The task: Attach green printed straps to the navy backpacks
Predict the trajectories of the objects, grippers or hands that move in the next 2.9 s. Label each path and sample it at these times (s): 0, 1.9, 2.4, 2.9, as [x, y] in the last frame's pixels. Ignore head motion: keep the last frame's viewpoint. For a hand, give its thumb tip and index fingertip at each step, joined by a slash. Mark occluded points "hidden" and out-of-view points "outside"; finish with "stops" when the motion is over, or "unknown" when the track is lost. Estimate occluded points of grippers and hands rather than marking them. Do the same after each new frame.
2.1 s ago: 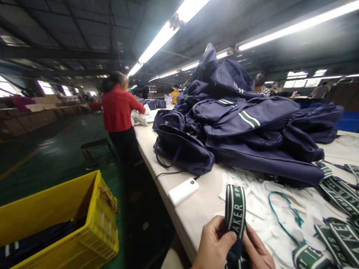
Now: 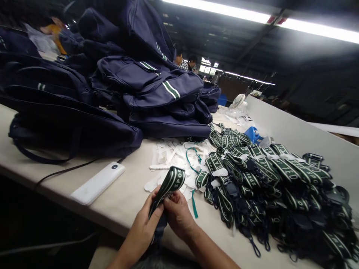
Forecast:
green printed strap: [165, 196] hidden [129, 202] [162, 215]
white paper strip: hidden hidden [148, 151] [144, 210]
right hand: [165, 200]/[162, 193] [148, 158]/[152, 156] [146, 153]/[148, 155] [159, 209]/[163, 223]

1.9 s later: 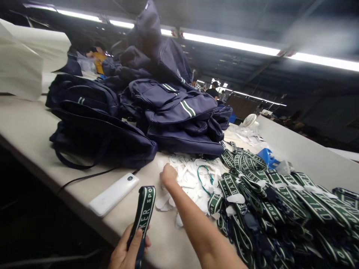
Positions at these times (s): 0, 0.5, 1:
green printed strap: hidden [146, 221] [178, 241]
white paper strip: hidden [164, 166] [161, 232]
right hand: [161, 172]/[164, 170] [162, 168]/[164, 170] [177, 234]/[179, 251]

